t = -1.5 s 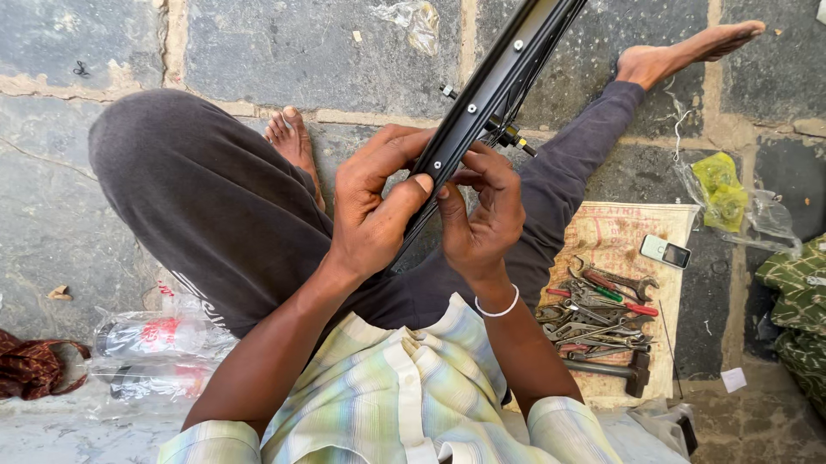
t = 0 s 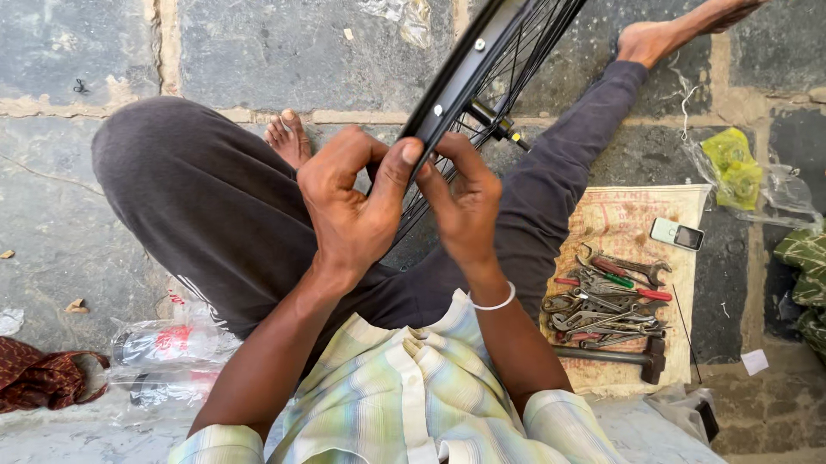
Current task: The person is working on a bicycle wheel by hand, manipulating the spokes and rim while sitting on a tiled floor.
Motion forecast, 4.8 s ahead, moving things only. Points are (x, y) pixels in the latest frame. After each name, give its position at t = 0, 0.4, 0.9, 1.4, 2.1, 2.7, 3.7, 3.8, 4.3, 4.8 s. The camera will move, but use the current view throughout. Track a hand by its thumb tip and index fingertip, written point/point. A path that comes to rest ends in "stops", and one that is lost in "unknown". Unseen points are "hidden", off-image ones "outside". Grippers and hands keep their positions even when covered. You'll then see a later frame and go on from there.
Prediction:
black spoked bicycle wheel: (475, 106) (478, 101) (509, 100) (522, 104) (493, 102) (472, 96) (496, 106) stops
left hand: (416, 140)/(400, 161) (416, 143)/(393, 158) (421, 146)/(401, 161) (421, 154)/(402, 150) (459, 179)/(419, 128) (455, 170)/(416, 120) (461, 188)/(422, 131) (463, 177)/(413, 150) (467, 191)/(455, 141) (468, 183)/(448, 123)
right hand: (421, 161)/(426, 142) (429, 169)/(426, 158) (426, 167)/(444, 135) (424, 161)/(446, 130) (452, 167)/(452, 108) (456, 147)/(457, 85) (444, 146)/(449, 107) (454, 192)/(438, 145) (427, 173)/(473, 150) (437, 173)/(459, 157)

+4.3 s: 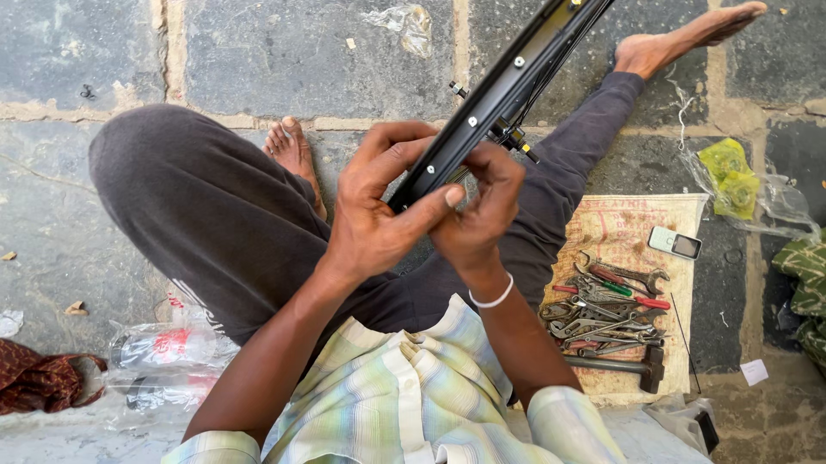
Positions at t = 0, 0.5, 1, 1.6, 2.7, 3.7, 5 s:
black spoked bicycle wheel: (493, 116) (493, 115) (499, 121) (505, 120) (491, 113) (487, 109) (479, 105)
left hand: (464, 197)/(453, 148) (464, 188)/(445, 129) (459, 201)/(448, 148) (462, 197)/(429, 152) (455, 194)/(438, 142) (455, 176)/(422, 124) (443, 187)/(418, 163)
right hand: (424, 179)/(470, 157) (434, 179)/(456, 163) (430, 196)/(455, 174) (433, 165)/(457, 145) (423, 188)/(452, 166) (428, 169)/(452, 146) (436, 183)/(455, 151)

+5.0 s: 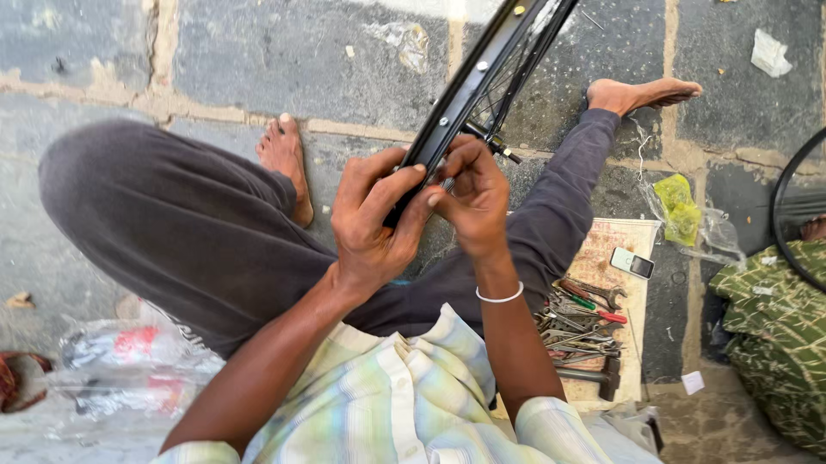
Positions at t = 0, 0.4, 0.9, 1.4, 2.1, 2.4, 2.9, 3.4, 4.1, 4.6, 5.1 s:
black spoked bicycle wheel: (478, 116) (479, 125) (489, 109) (507, 118) (567, 121) (569, 119) (541, 114) (545, 118) (534, 112) (533, 117) (542, 126)
small metal spoke key: (447, 184) (439, 187) hidden hidden hidden hidden hidden hidden hidden hidden (464, 162)
left hand: (438, 192)/(418, 168) (441, 201)/(423, 175) (454, 187)/(422, 146) (477, 193)/(443, 142) (517, 193)/(497, 129) (515, 204)/(513, 132) (513, 169)/(490, 113) (505, 193)/(496, 145) (497, 180)/(490, 130) (487, 182)/(470, 143) (465, 174)/(466, 145)
right hand: (427, 188)/(445, 159) (433, 192)/(452, 139) (444, 187)/(452, 150) (466, 198)/(472, 149) (476, 185)/(495, 153) (503, 199)/(529, 175) (489, 165)/(519, 157) (502, 162)/(533, 161) (478, 185)/(503, 161) (475, 182)/(475, 132) (448, 184)/(461, 147)

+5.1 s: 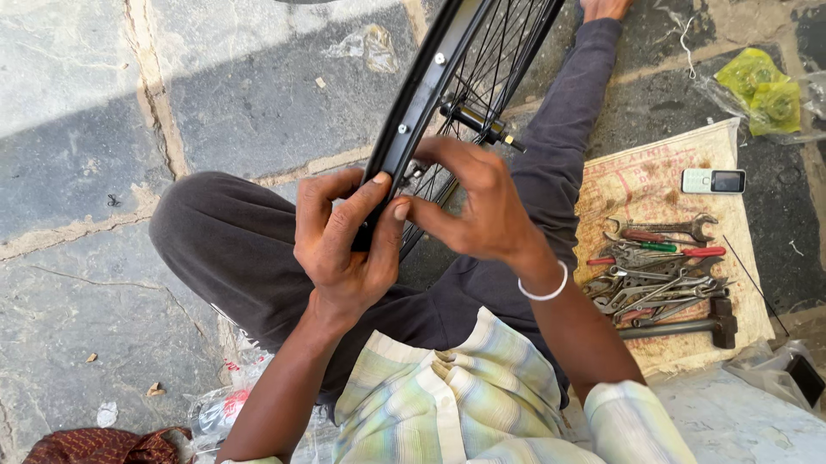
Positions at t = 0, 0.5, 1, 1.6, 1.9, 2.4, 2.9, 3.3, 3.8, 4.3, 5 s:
black spoked bicycle wheel: (465, 113) (463, 125) (446, 121) (430, 118) (411, 113) (428, 114) (418, 104) (413, 115) (397, 103) (420, 121) (426, 122)
small metal spoke key: (413, 171) (408, 188) (387, 187) (389, 182) hidden hidden hidden hidden hidden (406, 195) (402, 190)
left hand: (405, 190)/(383, 167) (405, 202)/(380, 179) (384, 201)/(360, 179) (384, 192)/(362, 167) (400, 194)/(342, 143) (415, 198)/(355, 153) (412, 200)/(374, 159) (405, 206)/(361, 156) (377, 165)/(332, 109) (396, 210)/(363, 197) (399, 209)/(369, 195)
right hand: (403, 200)/(405, 157) (416, 184)/(401, 142) (381, 197)/(374, 151) (397, 189)/(387, 147) (407, 207)/(397, 168) (419, 180)/(407, 107) (392, 177)/(406, 143) (400, 185)/(414, 138) (403, 167)/(404, 149) (418, 203)/(403, 169) (379, 188)/(387, 149)

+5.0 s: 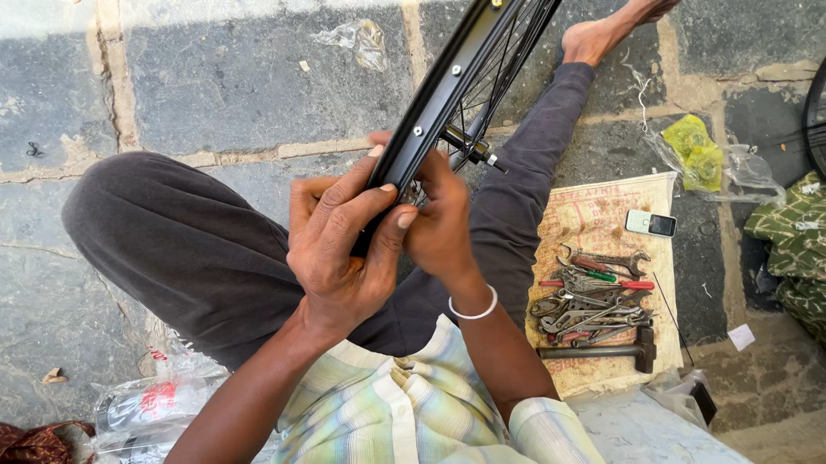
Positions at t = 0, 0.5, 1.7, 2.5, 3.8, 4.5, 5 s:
black spoked bicycle wheel: (454, 129) (452, 129) (471, 128) (465, 124) (472, 125) stops
small metal spoke key: (414, 192) hidden (408, 191) (414, 189) hidden hidden (453, 191)
left hand: (414, 210)/(388, 192) (419, 204)/(393, 181) (394, 203)/(386, 181) (402, 206)/(394, 188) (448, 212)/(418, 156) (453, 221)/(417, 151) (444, 207)/(410, 183)
right hand: (393, 187)/(404, 150) (418, 194)/(414, 171) (405, 204)/(416, 175) (418, 195)/(413, 173) (448, 183)/(470, 152) (461, 187)/(456, 130) (460, 196)/(448, 182)

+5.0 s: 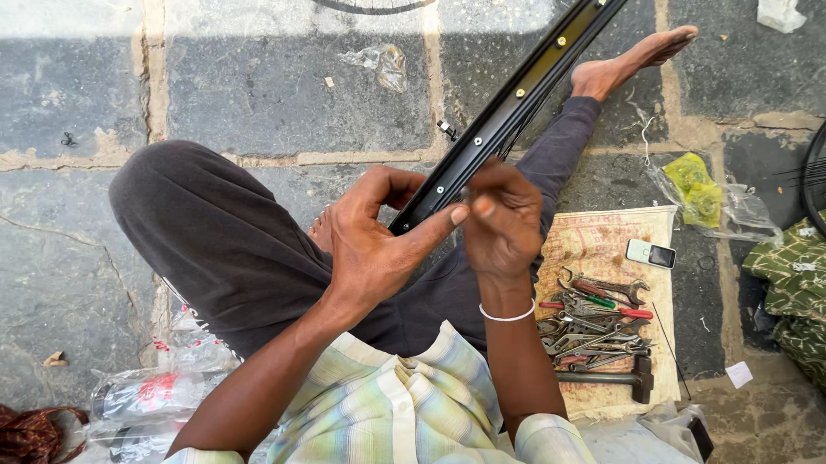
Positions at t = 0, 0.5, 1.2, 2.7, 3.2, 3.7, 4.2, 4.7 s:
black spoked bicycle wheel: (490, 137) (494, 146) (503, 148) (494, 147) (485, 143) (489, 131) (496, 122) (495, 127)
small metal spoke key: (466, 196) hidden hidden hidden hidden hidden hidden (442, 169)
left hand: (457, 210)/(425, 186) (475, 228)/(469, 175) (479, 224)/(476, 174) (459, 225)/(447, 184) (461, 208)/(444, 160) (454, 182)/(422, 132) (459, 177)/(444, 151) (444, 187)/(394, 132)
right hand: (473, 201)/(461, 188) (442, 193)/(461, 183) (459, 214)/(475, 206) (452, 197)/(469, 176) (422, 207)/(448, 192) (448, 166)/(450, 153) (452, 173)/(448, 152) (436, 155)/(439, 128)

